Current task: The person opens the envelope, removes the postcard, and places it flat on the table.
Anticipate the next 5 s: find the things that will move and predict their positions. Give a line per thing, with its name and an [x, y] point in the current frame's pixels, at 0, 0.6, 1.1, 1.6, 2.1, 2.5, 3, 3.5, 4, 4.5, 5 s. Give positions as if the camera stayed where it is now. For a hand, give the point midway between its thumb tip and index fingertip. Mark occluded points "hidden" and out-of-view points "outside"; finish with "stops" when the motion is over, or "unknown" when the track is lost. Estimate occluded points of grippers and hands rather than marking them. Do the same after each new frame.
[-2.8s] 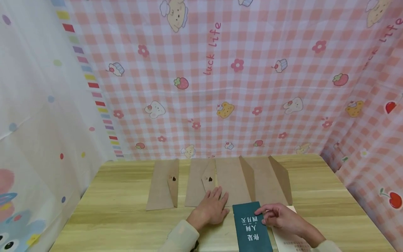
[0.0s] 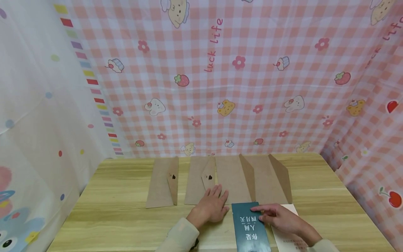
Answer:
right hand: [252, 209] [251, 209] [251, 208] [250, 208] [247, 204] [244, 200] [239, 195] [232, 188] [226, 182] [215, 180] [211, 180]

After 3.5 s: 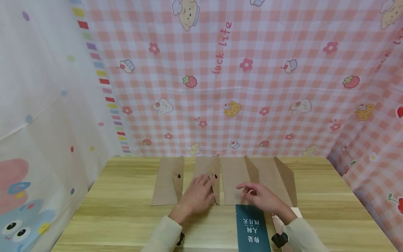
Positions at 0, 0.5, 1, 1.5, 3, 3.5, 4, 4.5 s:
left hand: [214, 183] [208, 181] [207, 186] [207, 189] [207, 190] unknown
right hand: [237, 188] [231, 183] [220, 181] [216, 180] [214, 183] [214, 182] stops

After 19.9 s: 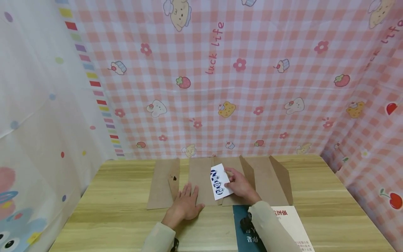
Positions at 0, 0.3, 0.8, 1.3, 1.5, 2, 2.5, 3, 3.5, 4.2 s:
white postcard with blue characters: [220, 182] [221, 182] [222, 182] [222, 182] [222, 182] [222, 182] [226, 183] [228, 184] [228, 184] [228, 187]

